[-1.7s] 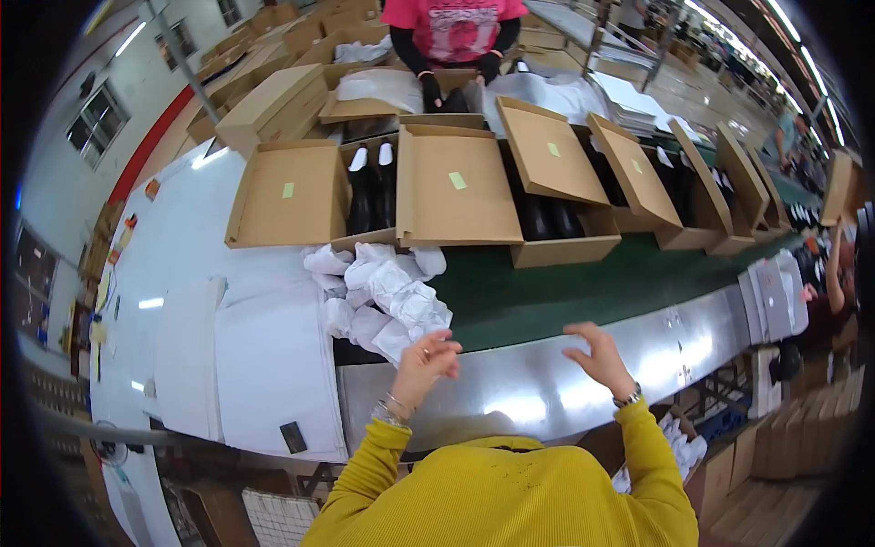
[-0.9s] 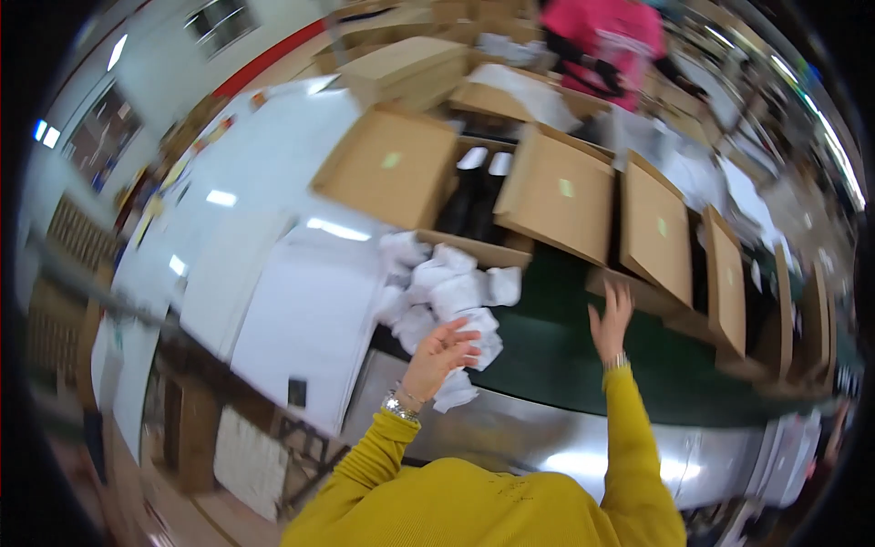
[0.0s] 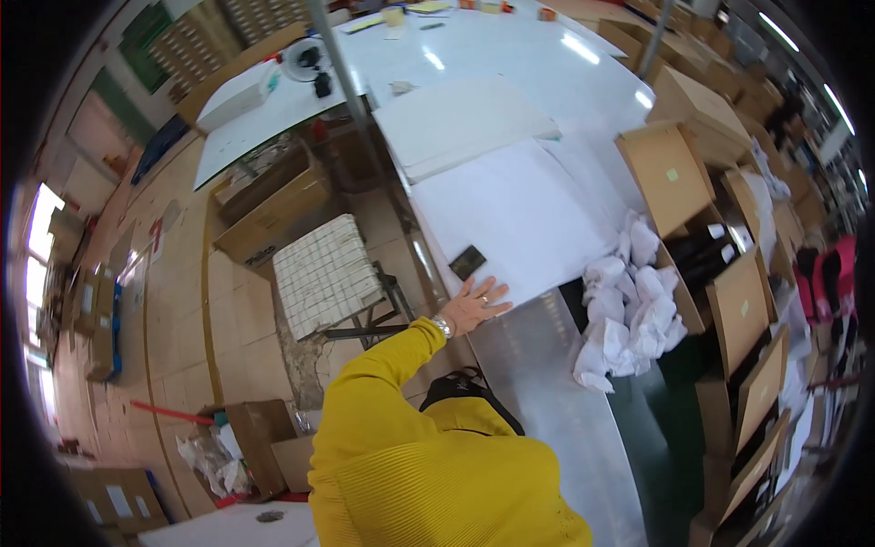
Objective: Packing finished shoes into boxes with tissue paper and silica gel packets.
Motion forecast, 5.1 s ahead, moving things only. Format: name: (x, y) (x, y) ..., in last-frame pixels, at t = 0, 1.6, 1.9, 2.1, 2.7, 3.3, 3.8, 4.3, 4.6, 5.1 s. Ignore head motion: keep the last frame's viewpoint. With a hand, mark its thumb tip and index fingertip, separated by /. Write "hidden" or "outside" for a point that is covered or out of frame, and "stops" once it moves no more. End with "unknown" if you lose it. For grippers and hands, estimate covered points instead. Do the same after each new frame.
stack of long white tissue sheets: (824, 361) (824, 361) (824, 361) (824, 361) (778, 338) (773, 460) (592, 499) (598, 462) (588, 449) (605, 444)
pile of crumpled white paper wads: (626, 308) (626, 308) (626, 308) (626, 308) (626, 308) (626, 308) (626, 308) (640, 291) (627, 289) (638, 294)
left hand: (479, 316)/(510, 307) (732, 306)/(738, 303) (767, 192)/(751, 208) (755, 141)/(741, 166) (753, 214)/(764, 189) (846, 318)/(843, 333) (550, 426)/(577, 399) (601, 304)/(575, 258) (565, 310)/(561, 267) (558, 343)/(575, 317)
right hand: (553, 474)/(550, 474) (563, 448)/(572, 442) (684, 476)/(682, 462) (735, 494)/(727, 465) (747, 436)/(734, 458) unknown

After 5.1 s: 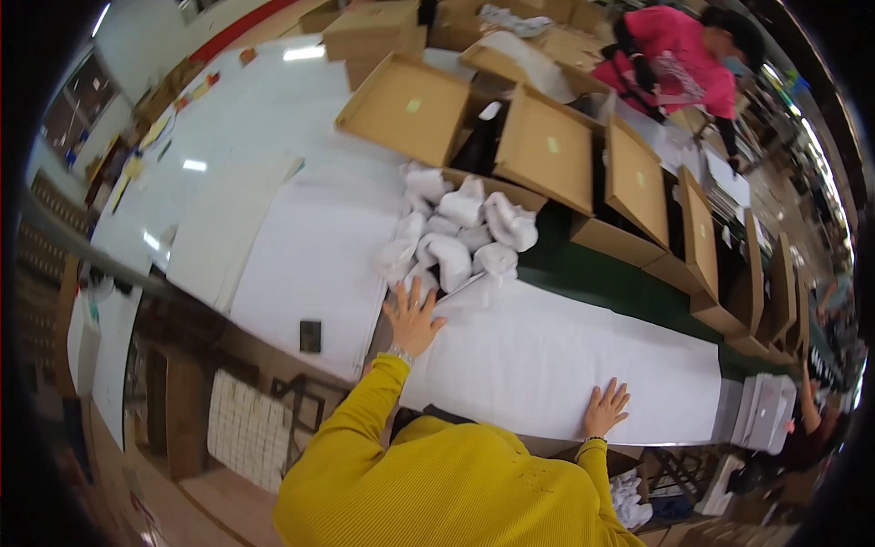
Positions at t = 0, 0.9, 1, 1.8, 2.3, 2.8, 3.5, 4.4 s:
cardboard shoe box with hinged lid: (585, 185) (585, 185) (585, 185) (585, 185) (585, 185) (585, 185) (609, 181) (622, 179)
stack of long white tissue sheets: (554, 362) (588, 365) stops
stack of small white paper sheets: hidden (790, 199) (790, 199) (790, 199) (622, 112) (327, 242) (307, 275) (307, 275)
pile of crumpled white paper wads: (455, 232) (455, 232) (455, 232) (455, 232) (455, 232) (455, 232) (455, 232) (472, 222)
left hand: (441, 321)/(434, 290) (367, 245)/(350, 220) (420, 225)/(410, 202) (569, 93)/(564, 113) (604, 124)/(599, 120) (294, 287)/(284, 259) (348, 273)/(339, 252) (499, 279)/(521, 263)
right hand: (598, 391)/(617, 382) (518, 358)/(522, 344) (524, 363)/(528, 350) (626, 414)/(632, 409) (618, 407)/(623, 400) (595, 319)/(598, 309) (572, 206)/(585, 177) (644, 216)/(661, 211)

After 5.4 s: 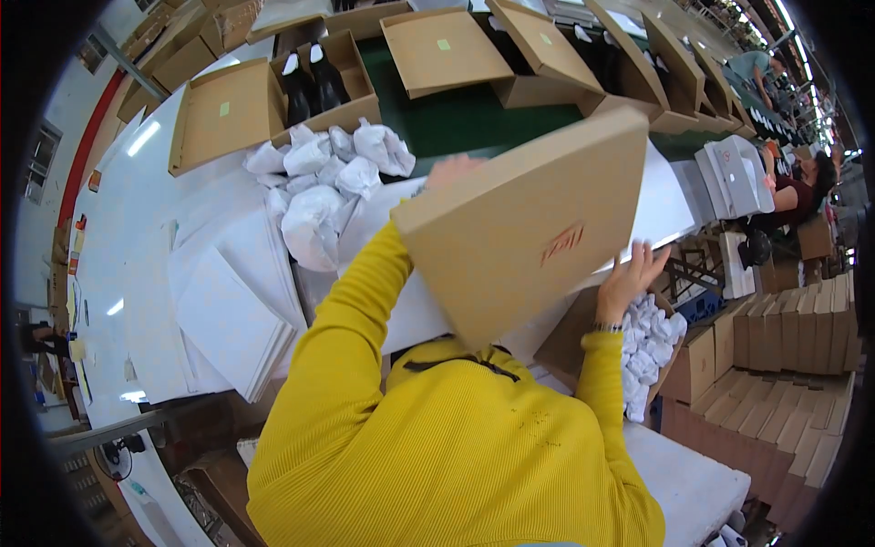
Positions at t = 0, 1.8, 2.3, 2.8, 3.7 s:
cardboard shoe box with hinged lid: (526, 226) (592, 181) (598, 209) (518, 246) (518, 246)
long translucent tissue sheet: hidden (408, 252) (283, 378) (275, 241) (336, 208)
black ankle boot: hidden (566, 197) (570, 216) (585, 211) (547, 233)
black ankle boot: hidden (517, 212) (521, 212) (536, 213) (505, 215)
left hand: (478, 182)/(477, 171) (276, 282)/(258, 250) (69, 405)/(57, 405) (274, 284)/(237, 251) (458, 265)/(446, 215)
right hand: (633, 253)/(659, 250) (658, 235)/(645, 231) (655, 263)/(656, 261) (546, 215)/(586, 203) (530, 211)/(547, 186)

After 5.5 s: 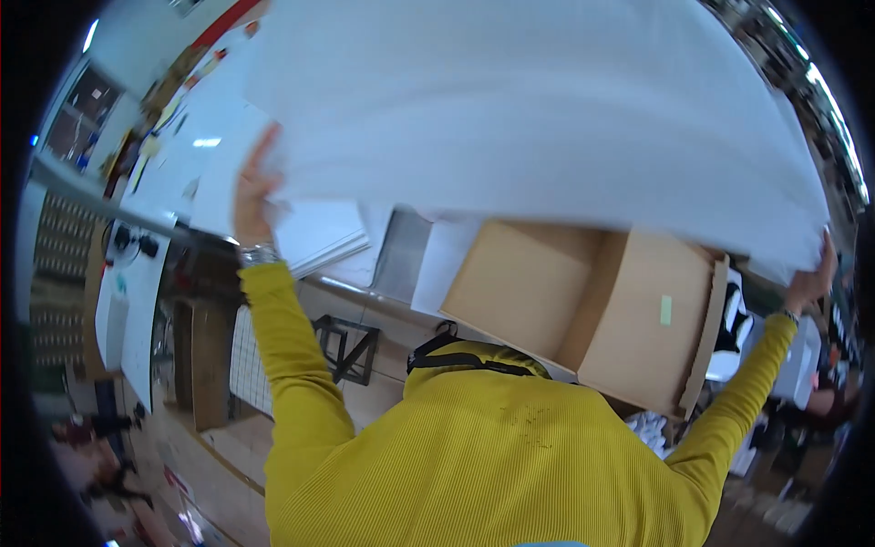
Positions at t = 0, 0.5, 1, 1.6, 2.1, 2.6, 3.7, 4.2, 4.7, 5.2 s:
long translucent tissue sheet: (533, 130) (554, 267) (571, 286) (598, 252) (582, 266) (598, 244) (593, 261) (597, 255) (539, 246) (433, 219)
black ankle boot: (731, 328) (731, 328) (731, 328) (731, 328) (731, 328) (731, 328) (731, 328) (731, 328) (706, 502) (606, 248)
left hand: (272, 179)/(264, 128) (371, 197)/(374, 159) (502, 184)/(518, 173) (519, 157)/(513, 157) (480, 138)/(470, 141) (521, 152)/(532, 111) (447, 226)/(468, 194) (494, 236)/(512, 190) (544, 292)/(560, 251) (545, 256)/(576, 232)
right hand: (816, 249)/(822, 229) (701, 400)/(708, 375) (703, 346)/(708, 322) (611, 327)/(620, 302) (633, 334)/(640, 311) (657, 369)/(656, 365) (682, 383)/(699, 377) (689, 348)/(698, 357) (724, 500)/(742, 489) (702, 283)/(672, 245)

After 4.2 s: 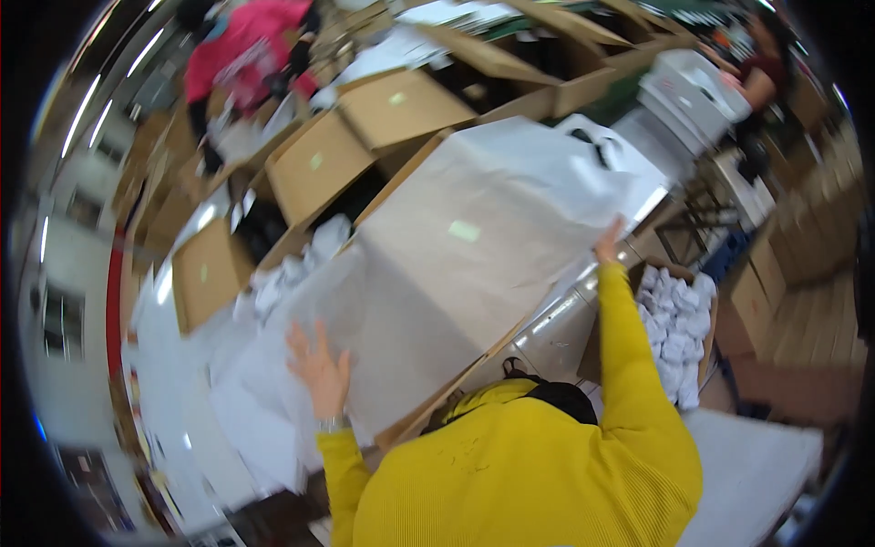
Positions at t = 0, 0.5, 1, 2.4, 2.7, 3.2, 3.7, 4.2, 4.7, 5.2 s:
long translucent tissue sheet: (424, 280) (387, 322) (291, 404) (412, 304) (445, 273) (463, 237) stops
black ankle boot: (606, 155) (743, 314) (377, 310) (322, 373) hidden hidden hidden hidden hidden hidden
white paper divider sheet: hidden hidden hidden hidden hidden hidden (243, 388) (314, 307) (353, 321) (393, 314)
left hand: (348, 358)/(319, 323) (422, 347)/(403, 307) (329, 380)/(348, 326) (307, 361)/(305, 334) (408, 332)/(391, 303) (277, 444)/(267, 464) (227, 419)/(245, 431) (343, 358)/(342, 350) (360, 329)/(368, 320) (396, 314)/(383, 291)
right hand: (592, 222)/(609, 215) (759, 297)/(766, 264) (482, 218)/(433, 223) (333, 356)/(326, 303) (460, 345)/(452, 319) (423, 362)/(413, 337) (331, 395)/(316, 366) (353, 386)/(350, 365) (377, 348)/(380, 343) (384, 369)/(369, 346)

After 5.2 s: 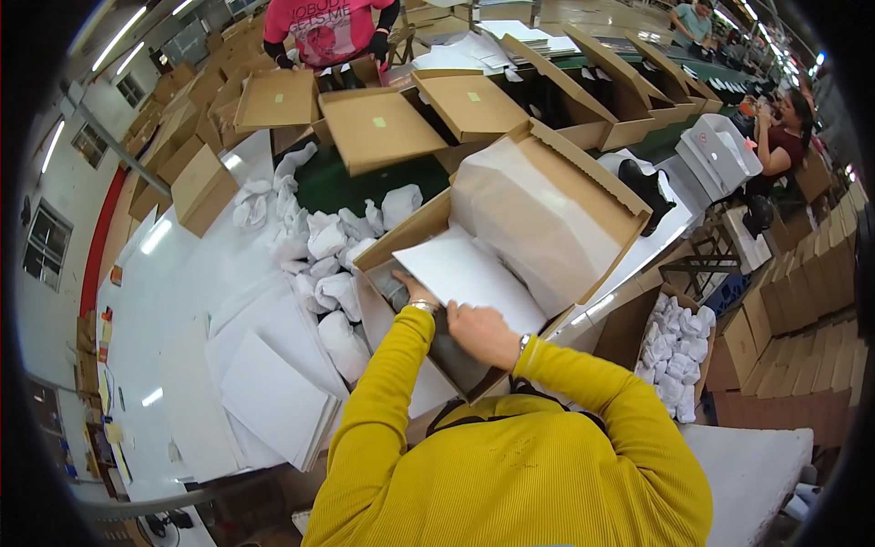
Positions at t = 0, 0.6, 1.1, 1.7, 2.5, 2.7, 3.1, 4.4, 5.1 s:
black ankle boot: (645, 191) (645, 191) (684, 175) (503, 289) (500, 305) stops
white paper divider sheet: (469, 280) (496, 286) (505, 279) (422, 288) stops
crumpled white paper wad: (343, 346) (343, 346) (343, 346) (343, 346) (384, 339) (405, 341) (434, 313) (450, 239) hidden
crumpled white paper wad: hidden hidden hidden (338, 288) (338, 288) (338, 288) (338, 288) (344, 274) (484, 321)
left hand: (457, 288)/(443, 265) (423, 307)/(397, 275) (443, 305)/(417, 258) (407, 307)/(379, 270) (352, 351)/(362, 302) (379, 350)/(385, 299) (418, 304)/(419, 282) (342, 290)/(334, 279) (446, 313)/(426, 274)
right hand: (466, 327)/(454, 302) (661, 229)/(687, 221) (701, 193)/(695, 189) (530, 319)/(508, 297) (415, 350)/(371, 291) (420, 333)/(392, 298) (454, 333)/(416, 299) (433, 259)/(426, 224) (483, 322)/(458, 289)

